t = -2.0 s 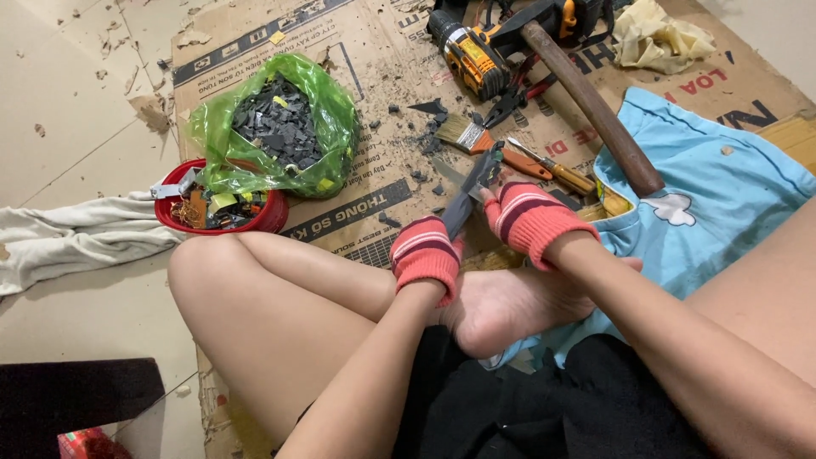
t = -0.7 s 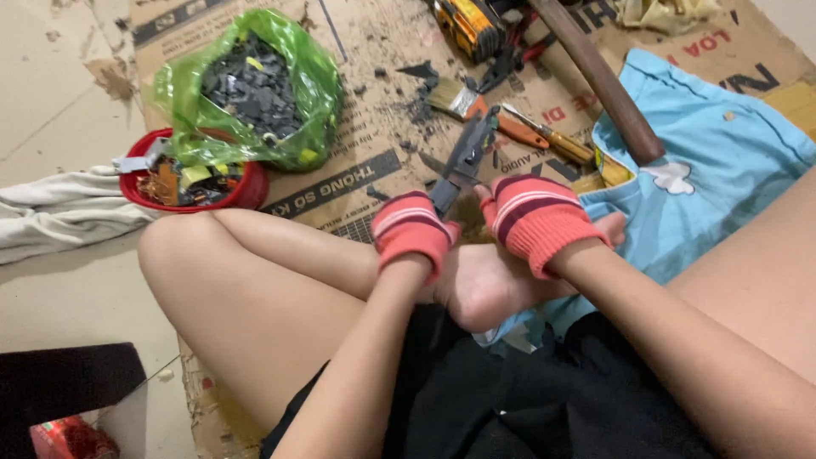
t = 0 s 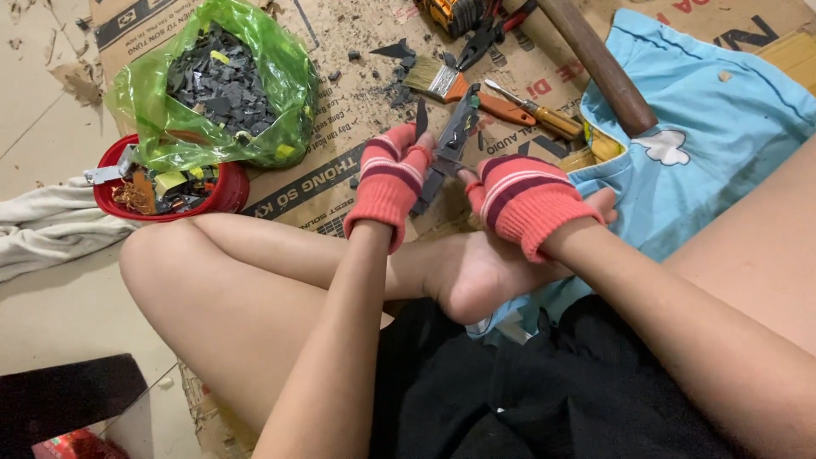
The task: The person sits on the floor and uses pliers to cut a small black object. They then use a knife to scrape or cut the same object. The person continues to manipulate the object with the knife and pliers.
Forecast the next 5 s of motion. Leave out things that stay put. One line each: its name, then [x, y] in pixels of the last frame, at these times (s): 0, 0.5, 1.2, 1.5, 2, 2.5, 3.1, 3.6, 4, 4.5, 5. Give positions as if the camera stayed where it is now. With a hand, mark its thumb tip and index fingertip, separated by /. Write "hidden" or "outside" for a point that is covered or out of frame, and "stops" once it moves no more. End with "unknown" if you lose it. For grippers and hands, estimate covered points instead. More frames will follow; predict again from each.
dark gray plastic casing: [447, 145] [447, 145] [437, 153] [439, 148] [437, 147] [437, 147] [440, 143] [461, 165] [461, 167] [402, 151] [399, 148]
knife with yellow handle: [462, 171] [461, 153] [483, 118] [449, 149] [438, 157] [442, 158] [447, 149] [591, 114] [576, 119] [506, 99] [433, 163]
thin dark plastic strip: [421, 122] [395, 155] [363, 198] stops
left hand: [428, 134]/[429, 136] [363, 179]/[337, 166] [421, 215]/[400, 208] [424, 209]/[402, 196] [400, 196]/[396, 196] [401, 196]/[401, 201] [413, 188]/[401, 193] [483, 123]/[488, 130] [468, 128]/[493, 137] [397, 183]/[373, 160] [403, 161]/[371, 150]
right hand: [467, 175]/[488, 192] [472, 163]/[482, 172] [496, 130]/[503, 139] [462, 153]/[472, 166] [456, 166]/[468, 177] [451, 171]/[474, 185] [457, 162]/[471, 171] [582, 126]/[575, 129] [568, 138]/[563, 145] [515, 121]/[518, 125] [451, 188]/[463, 170]

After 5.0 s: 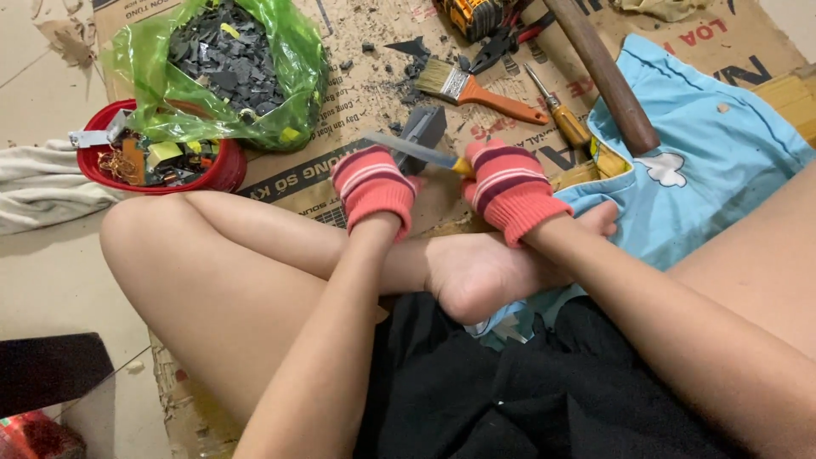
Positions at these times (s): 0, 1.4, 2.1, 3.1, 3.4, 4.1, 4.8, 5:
dark gray plastic casing: [414, 140] [421, 127] [424, 131] [442, 121] [443, 119] [447, 126] [442, 119] [440, 113]
knife with yellow handle: [444, 159] [459, 134] [452, 108] [465, 145] [455, 138] [470, 139] [481, 130] [463, 124]
left hand: [414, 154]/[382, 140] [446, 138]/[411, 131] [447, 138]/[410, 133] [448, 154]/[414, 150] [448, 155]/[414, 152] [445, 148]/[409, 148] stops
right hand: [460, 186]/[472, 169] [489, 162]/[499, 166] [515, 154]/[514, 141] [523, 211]/[520, 196] [507, 189]/[505, 176] [520, 179]/[518, 172] [533, 162]/[530, 161] [519, 147]/[515, 149]

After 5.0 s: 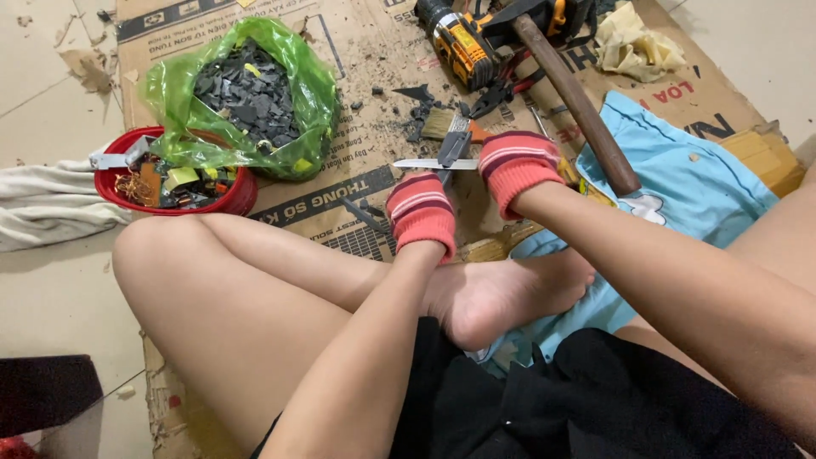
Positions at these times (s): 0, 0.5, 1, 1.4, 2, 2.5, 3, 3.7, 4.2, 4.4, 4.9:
knife with yellow handle: [465, 164] [487, 172] [469, 166] [479, 160] [490, 153] [496, 157] [468, 148] [481, 150] [465, 144] [461, 142] [457, 145]
right hand: [515, 187]/[512, 189] [521, 181]/[530, 186] [514, 175]/[520, 171] [526, 176]/[526, 168] [537, 178]/[533, 167] [549, 185]/[548, 160] [500, 166]/[514, 163] [494, 162]/[536, 163] [495, 156]/[516, 145] [503, 149]/[509, 146] [492, 166]/[505, 148]

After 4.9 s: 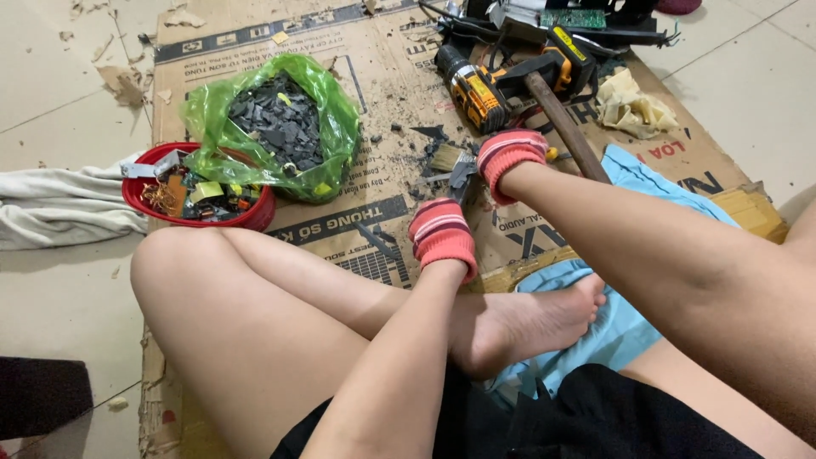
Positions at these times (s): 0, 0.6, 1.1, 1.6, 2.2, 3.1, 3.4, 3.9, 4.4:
dark gray plastic casing: [459, 180] [461, 179] [466, 175] [465, 189] [454, 189] [447, 196] [439, 195] [449, 192] [464, 195]
knife with yellow handle: [471, 171] [527, 151] [532, 170] [531, 178] [473, 201] [447, 168] [435, 157] [512, 176] [564, 167]
left hand: [473, 199]/[441, 215] [472, 203]/[442, 221] [477, 208]/[446, 224] [464, 208]/[434, 224] [468, 228]/[425, 224] [458, 225]/[421, 217] [453, 223]/[417, 213] [455, 231]/[419, 223] [473, 224]/[434, 199]
right hand: [502, 193]/[515, 177] [546, 184]/[558, 197] [523, 182]/[527, 185] [523, 185]/[534, 200] [474, 204]/[489, 222] [457, 175]/[481, 194] [450, 161]/[471, 174] [520, 179]/[529, 201] [537, 211]/[541, 199]

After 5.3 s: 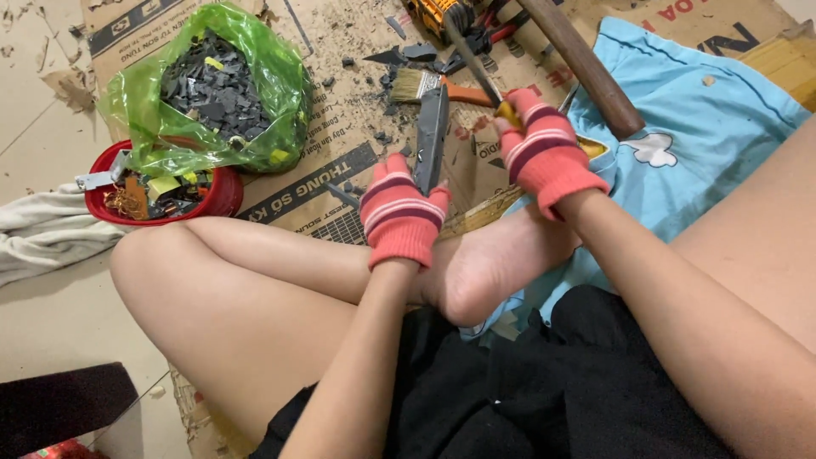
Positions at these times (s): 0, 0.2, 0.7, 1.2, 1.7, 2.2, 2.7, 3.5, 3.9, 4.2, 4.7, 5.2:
dark gray plastic casing: [431, 140] [431, 141] [429, 149] [421, 147] [415, 148] [407, 151] [402, 151] [405, 135] [410, 138] [413, 130] [419, 135] [422, 140]
knife with yellow handle: [495, 97] [498, 99] [473, 128] [448, 117] [441, 117] [407, 111] [401, 116] [396, 151] [437, 84] [481, 84] [455, 78] [440, 93]
left hand: [438, 189]/[400, 169] [439, 199]/[403, 181] [442, 204]/[409, 186] [432, 198]/[405, 185] [424, 182]/[409, 195] [425, 181]/[409, 199] [420, 180]/[403, 198] [419, 175]/[399, 187] [427, 189]/[400, 206] [432, 198]/[405, 212] [444, 205]/[414, 218] [446, 204]/[415, 214]
right hand: [486, 152]/[491, 137] [489, 141]/[493, 131] [482, 141]/[488, 138] [460, 116]/[478, 131] [444, 123]/[478, 138] [417, 102]/[455, 122] [406, 112]/[449, 126] [401, 154]/[430, 173] [444, 86]/[457, 125] [490, 88]/[510, 123] [465, 79]/[493, 116] [449, 88]/[479, 120]

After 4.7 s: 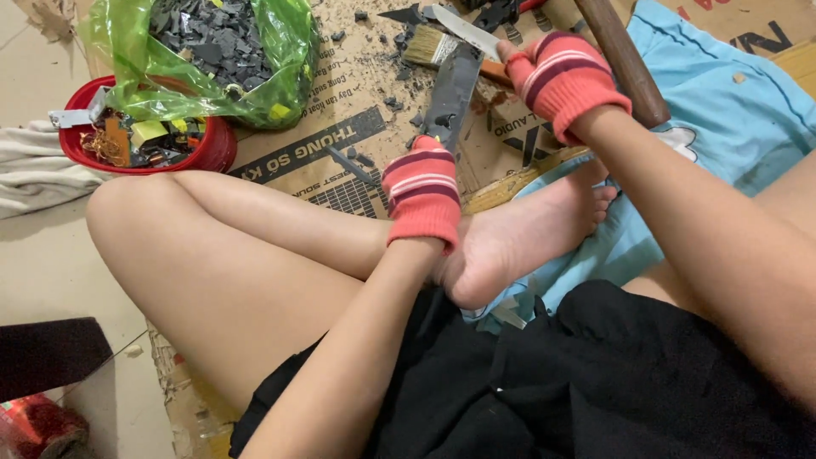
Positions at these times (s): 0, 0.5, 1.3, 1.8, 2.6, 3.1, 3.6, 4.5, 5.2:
dark gray plastic casing: [449, 105] [452, 110] [450, 114] [449, 114] [457, 120] [464, 110] stops
knife with yellow handle: [495, 47] [477, 62] [474, 84] [476, 89] [488, 103] [502, 66] [485, 88] [491, 63] [495, 82]
left hand: [467, 181]/[432, 192] [469, 180]/[434, 188] [469, 175]/[432, 181] [470, 174]/[432, 179] [477, 174]/[436, 175] [477, 169]/[436, 168] [477, 168]/[434, 165] [474, 168]/[431, 161] [475, 167]/[430, 156]
right hand: [506, 49]/[527, 93] [488, 57]/[512, 95] [468, 86]/[502, 109] [470, 94]/[501, 115] [489, 114]/[511, 133] [507, 68]/[535, 100] [490, 84]/[513, 117] [502, 68]/[530, 95] [492, 86]/[521, 113]

